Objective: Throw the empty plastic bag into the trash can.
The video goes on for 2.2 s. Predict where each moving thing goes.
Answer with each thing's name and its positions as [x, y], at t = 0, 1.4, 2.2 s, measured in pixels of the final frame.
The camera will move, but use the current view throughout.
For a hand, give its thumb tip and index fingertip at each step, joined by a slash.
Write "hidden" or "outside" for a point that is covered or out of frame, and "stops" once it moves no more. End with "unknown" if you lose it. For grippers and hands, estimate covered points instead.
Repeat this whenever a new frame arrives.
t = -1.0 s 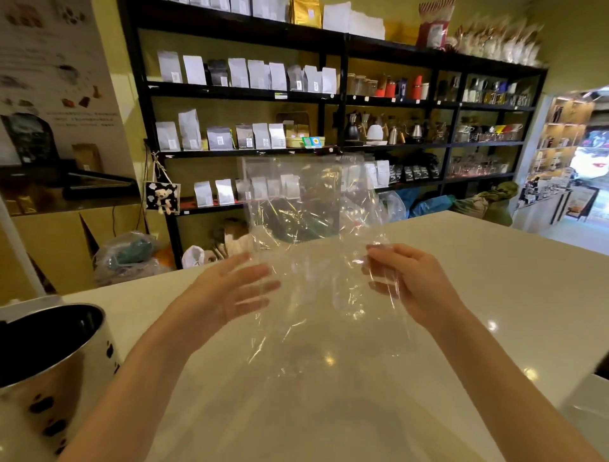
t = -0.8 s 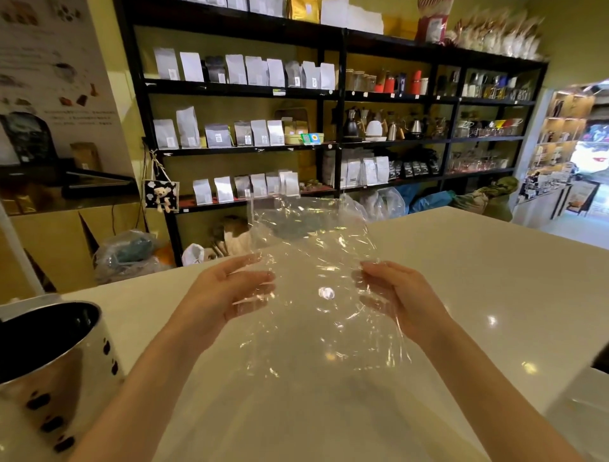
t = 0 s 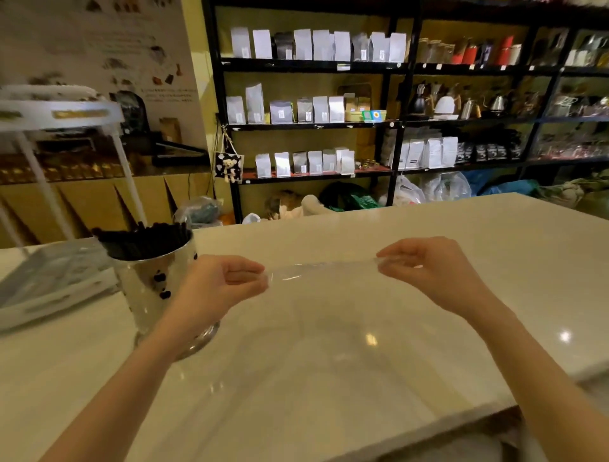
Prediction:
clear empty plastic bag: [322, 274] outside outside
left hand: [273, 286]/[271, 269] outside outside
right hand: [378, 266]/[374, 258] outside outside

